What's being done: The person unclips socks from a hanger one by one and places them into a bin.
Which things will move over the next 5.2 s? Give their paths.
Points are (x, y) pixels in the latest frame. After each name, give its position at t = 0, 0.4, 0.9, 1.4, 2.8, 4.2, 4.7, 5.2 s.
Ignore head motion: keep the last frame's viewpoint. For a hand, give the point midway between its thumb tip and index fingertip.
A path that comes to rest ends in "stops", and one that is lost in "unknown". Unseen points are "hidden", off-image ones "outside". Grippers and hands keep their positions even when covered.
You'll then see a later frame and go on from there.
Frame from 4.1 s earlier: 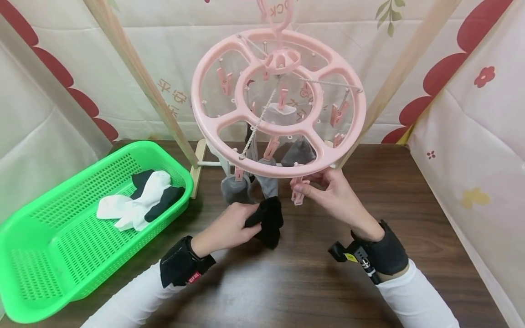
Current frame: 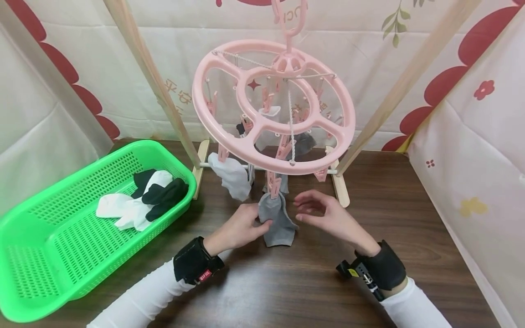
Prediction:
gray sock: (276, 220) (280, 222) (281, 223) (281, 222) (213, 206) (134, 171) (155, 200) (154, 194)
left hand: (279, 222) (282, 224) (282, 227) (282, 227) (215, 193) (120, 158) (162, 191) (199, 194)
right hand: (306, 207) (288, 196) (281, 189) (284, 185) (303, 177) (343, 151) (346, 145) (346, 145)

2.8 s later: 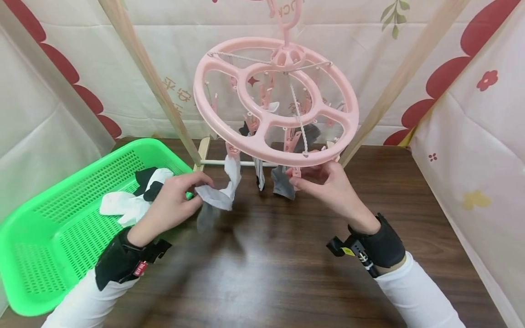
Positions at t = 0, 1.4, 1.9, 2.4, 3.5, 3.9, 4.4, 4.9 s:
gray sock: (211, 203) (133, 170) (155, 197) (153, 192) stops
white sock: (231, 176) (231, 176) (231, 176) (231, 176) (279, 201) (280, 203) (280, 204) (277, 211)
left hand: (214, 190) (120, 157) (163, 188) (199, 191) (283, 204) (283, 209) (282, 210) (278, 211)
right hand: (301, 173) (342, 146) (345, 140) (345, 140) (316, 175) (299, 180) (284, 159) (288, 160)

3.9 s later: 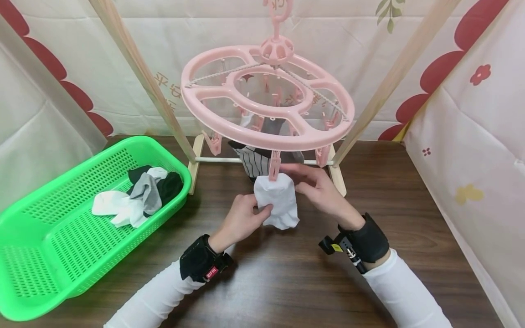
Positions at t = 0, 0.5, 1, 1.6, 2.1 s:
white sock: (277, 200) (277, 202) (276, 208) (256, 210) hidden
left hand: (279, 206) (278, 207) (275, 209) (255, 204) unknown
right hand: (295, 176) (280, 155) (285, 157) (289, 153) unknown

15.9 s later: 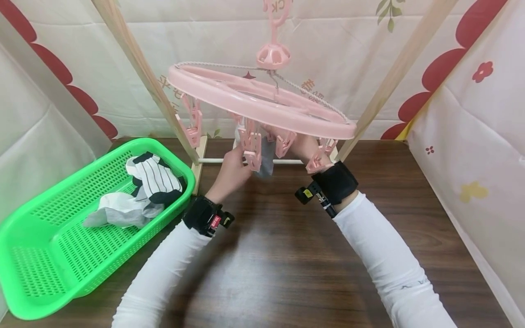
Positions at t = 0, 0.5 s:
gray sock: (265, 158) (259, 170)

